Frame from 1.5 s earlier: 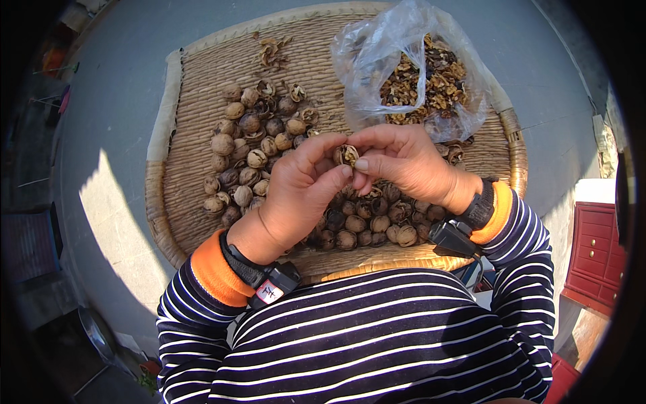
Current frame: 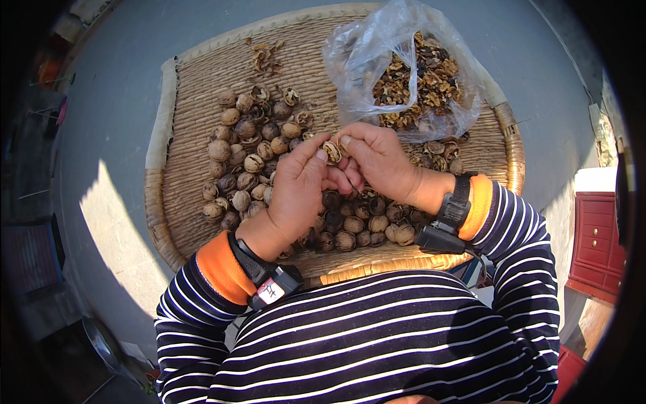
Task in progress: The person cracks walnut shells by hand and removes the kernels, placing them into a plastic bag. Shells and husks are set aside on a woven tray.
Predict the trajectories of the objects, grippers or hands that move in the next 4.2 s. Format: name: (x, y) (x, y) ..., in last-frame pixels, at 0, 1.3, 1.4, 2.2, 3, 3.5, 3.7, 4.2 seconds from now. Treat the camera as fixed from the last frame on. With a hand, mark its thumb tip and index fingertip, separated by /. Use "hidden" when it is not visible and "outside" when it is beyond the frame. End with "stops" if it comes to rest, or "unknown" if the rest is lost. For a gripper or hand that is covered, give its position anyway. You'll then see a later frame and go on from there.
cracked walnut: (332, 151) (324, 150) (325, 147) (330, 141) (321, 148) (326, 148) (328, 150) (328, 168)
left hand: (324, 153)/(337, 136) (311, 152)/(318, 134) (312, 153)/(320, 133) (318, 152)/(330, 127) (309, 144)/(318, 136) (318, 158)/(328, 131) (321, 159)/(330, 133) (324, 171)/(339, 140)
right hand: (345, 140)/(331, 147) (325, 132)/(323, 145) (325, 131)/(323, 144) (337, 125)/(333, 138) (335, 165)/(321, 152) (336, 168)/(334, 148) stops

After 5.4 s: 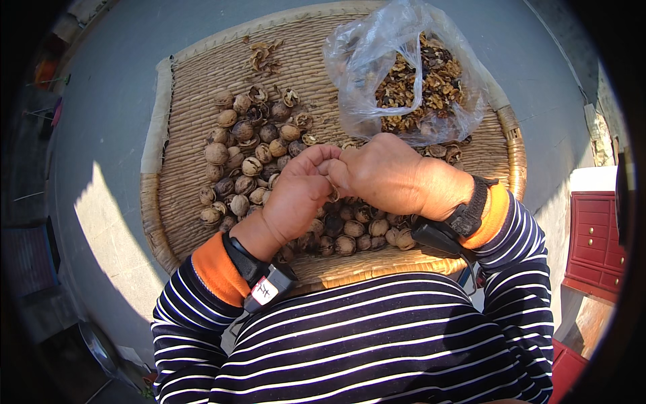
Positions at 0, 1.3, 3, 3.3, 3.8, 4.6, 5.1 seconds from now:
cracked walnut: hidden (344, 151) (341, 157) (340, 159) (339, 163) (344, 156) (340, 153)
left hand: (329, 189)/(346, 156) (331, 158)/(342, 140) (329, 160)/(352, 146) (330, 147)/(346, 146) (326, 144)/(349, 160) (331, 154)/(349, 151) (324, 149)/(348, 155)
right hand: (345, 186)/(343, 173) (466, 37)/(464, 34) (351, 169)/(334, 141) (379, 120)/(355, 126) (348, 176)/(332, 150) (349, 176)/(333, 142) (352, 176)/(340, 133)

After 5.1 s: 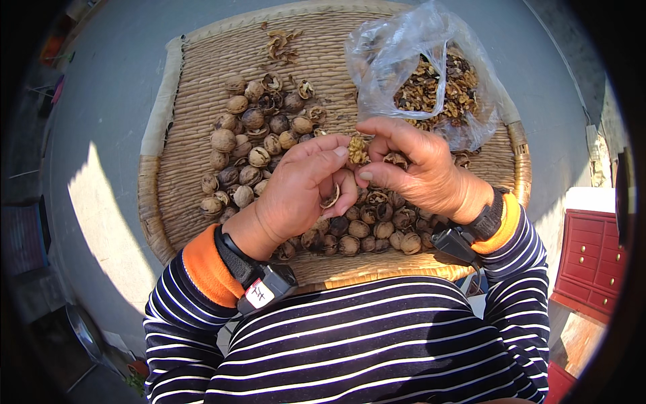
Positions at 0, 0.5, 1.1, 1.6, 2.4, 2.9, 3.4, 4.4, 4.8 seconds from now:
left hand: (342, 145)/(365, 153) (350, 148)/(366, 153) (355, 150)/(369, 162) (350, 146)/(362, 167) (355, 155)/(368, 153) (355, 158)/(370, 158) (353, 157)/(368, 157) (352, 161)/(367, 164) (343, 155)/(360, 155)
right hand: (367, 175)/(359, 130) (365, 174)/(353, 141) (366, 177)/(356, 146) (365, 174)/(352, 140) (364, 179)/(350, 147) (365, 177)/(355, 151) (364, 174)/(355, 153) (365, 179)/(355, 151) (376, 147)/(352, 138)

